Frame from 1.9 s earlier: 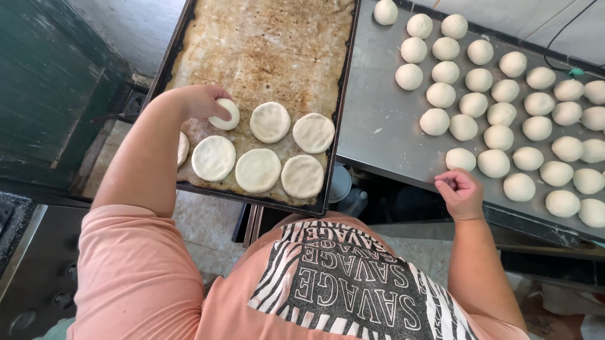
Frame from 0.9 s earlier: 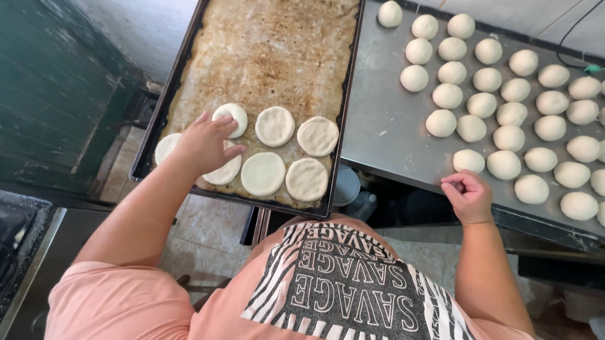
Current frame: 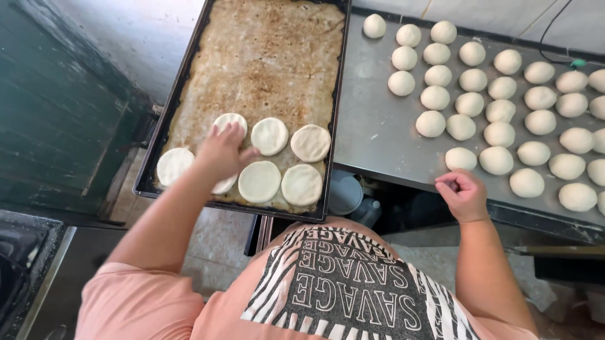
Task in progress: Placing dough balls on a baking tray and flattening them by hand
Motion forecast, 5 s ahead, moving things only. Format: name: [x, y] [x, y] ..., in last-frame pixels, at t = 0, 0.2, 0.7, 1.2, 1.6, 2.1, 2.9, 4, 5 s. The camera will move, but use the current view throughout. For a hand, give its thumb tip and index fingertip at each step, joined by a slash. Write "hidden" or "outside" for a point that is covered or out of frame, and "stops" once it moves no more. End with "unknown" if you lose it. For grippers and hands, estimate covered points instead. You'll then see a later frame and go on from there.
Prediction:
left hand: [261, 152]/[243, 128] [266, 143]/[248, 123] [259, 168]/[232, 138] [248, 124]/[227, 125] [265, 156]/[237, 124] [264, 133]/[245, 111] [251, 160]/[238, 135] [283, 155]/[268, 115] [274, 157]/[261, 114]

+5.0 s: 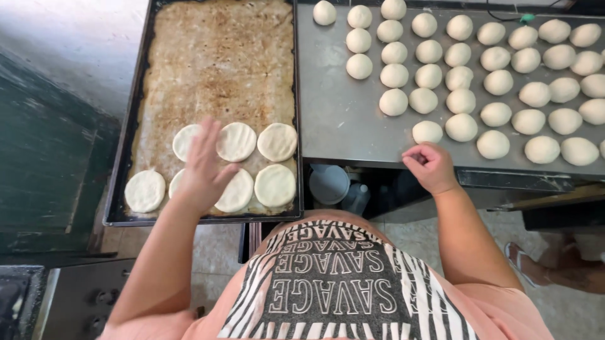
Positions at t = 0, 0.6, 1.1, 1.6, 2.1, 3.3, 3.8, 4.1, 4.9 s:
white dough piece: [324, 13] [324, 13] [321, 13] [250, 26] [159, 137] stops
black-rimmed baking tray: [217, 92] [217, 92] [217, 92] [217, 92] [199, 131] [192, 128] stops
left hand: [237, 164]/[215, 124] [216, 231]/[185, 231] [245, 293]/[231, 292] [176, 245]/[169, 243] [153, 202]/[139, 204] [151, 205]/[140, 204] stops
right hand: [404, 159]/[405, 155] [341, 12]/outside [314, 23]/[324, 11] [254, 48]/[240, 12] [159, 151]/[146, 136] [148, 175]/[136, 140] [153, 156]/[148, 134] [162, 176]/[151, 148] [145, 177]/[135, 153]

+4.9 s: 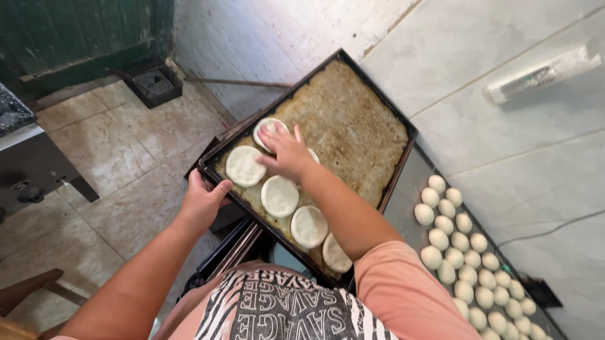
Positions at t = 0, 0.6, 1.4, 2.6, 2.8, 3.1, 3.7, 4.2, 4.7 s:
black-rimmed baking tray: [312, 159] [312, 161] [312, 161] [317, 155] [319, 151] [328, 150] [331, 151] [348, 164] [355, 167]
left hand: [229, 180]/[211, 168] [230, 180]/[212, 166] [228, 181]/[210, 167] [224, 181]/[205, 169] [238, 197]/[223, 188] [294, 246]/[281, 250] [310, 255]/[294, 252] [321, 264]/[307, 262] [314, 294]/[314, 291]
right hand: [255, 161]/[257, 134] [269, 174]/[269, 149] [269, 158]/[280, 132] [259, 176]/[265, 144] [310, 207]/[312, 173] [393, 248]/[392, 244] [415, 297]/[415, 296] [383, 283]/[382, 272] [425, 309]/[425, 305]

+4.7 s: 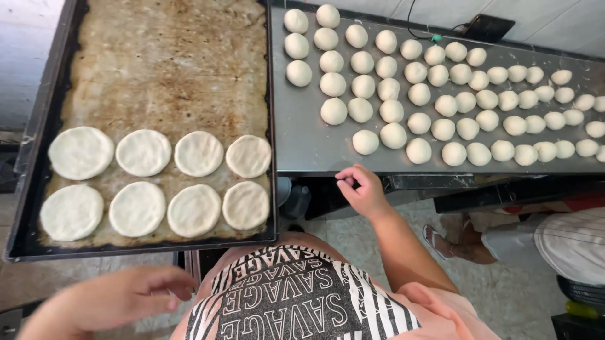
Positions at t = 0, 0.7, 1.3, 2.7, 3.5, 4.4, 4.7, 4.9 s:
white dough piece: [299, 73] [287, 81] [268, 94] [264, 114] stops
left hand: [183, 298]/[198, 282] [294, 71]/[275, 67] [277, 97]/[253, 78] [284, 149]/[263, 118] [283, 127]/[259, 100] [288, 149]/[266, 127] [295, 157]/[269, 126] [289, 141]/[262, 110]
right hand: [339, 182]/[336, 180] [411, 188]/[408, 189] [404, 196]/[403, 195] stops

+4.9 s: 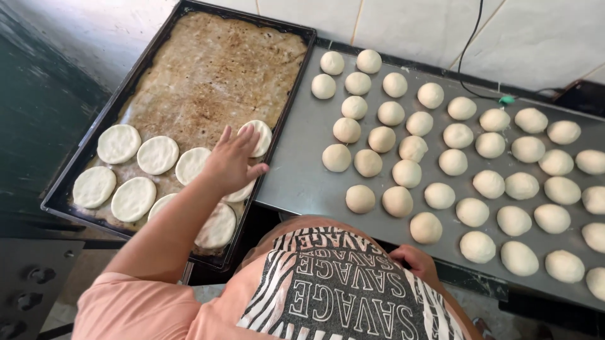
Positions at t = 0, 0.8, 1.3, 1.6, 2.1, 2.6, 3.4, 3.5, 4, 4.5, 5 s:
left hand: [269, 168]/[258, 133] [272, 152]/[260, 129] [278, 152]/[270, 122] [271, 170]/[267, 133] [265, 190]/[261, 152] [267, 175]/[256, 144] [276, 171]/[270, 138] [273, 174]/[268, 140] [269, 196]/[256, 158] [268, 185]/[253, 154] [251, 146]/[249, 143]

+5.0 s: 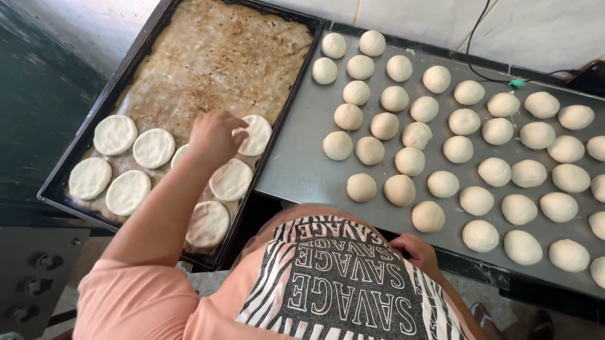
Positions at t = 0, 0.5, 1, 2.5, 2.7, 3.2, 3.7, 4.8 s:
white dough piece: [324, 71] [324, 71] [324, 71] [335, 72] [326, 74] [202, 120] [208, 124] [213, 125]
left hand: [249, 135]/[247, 131] [245, 126]/[242, 126] [258, 124]/[256, 127] [335, 84]/[326, 62] [319, 87]/[321, 67] [211, 118]/[203, 106] [213, 116]/[209, 105] [229, 137]/[217, 118]
right hand: [393, 251]/[388, 250] [389, 251]/[388, 246] [388, 248]/[388, 245] [381, 262]/[378, 263] [390, 249]/[383, 250] [391, 257]/[379, 252] [393, 253]/[388, 247] [390, 255]/[385, 249]

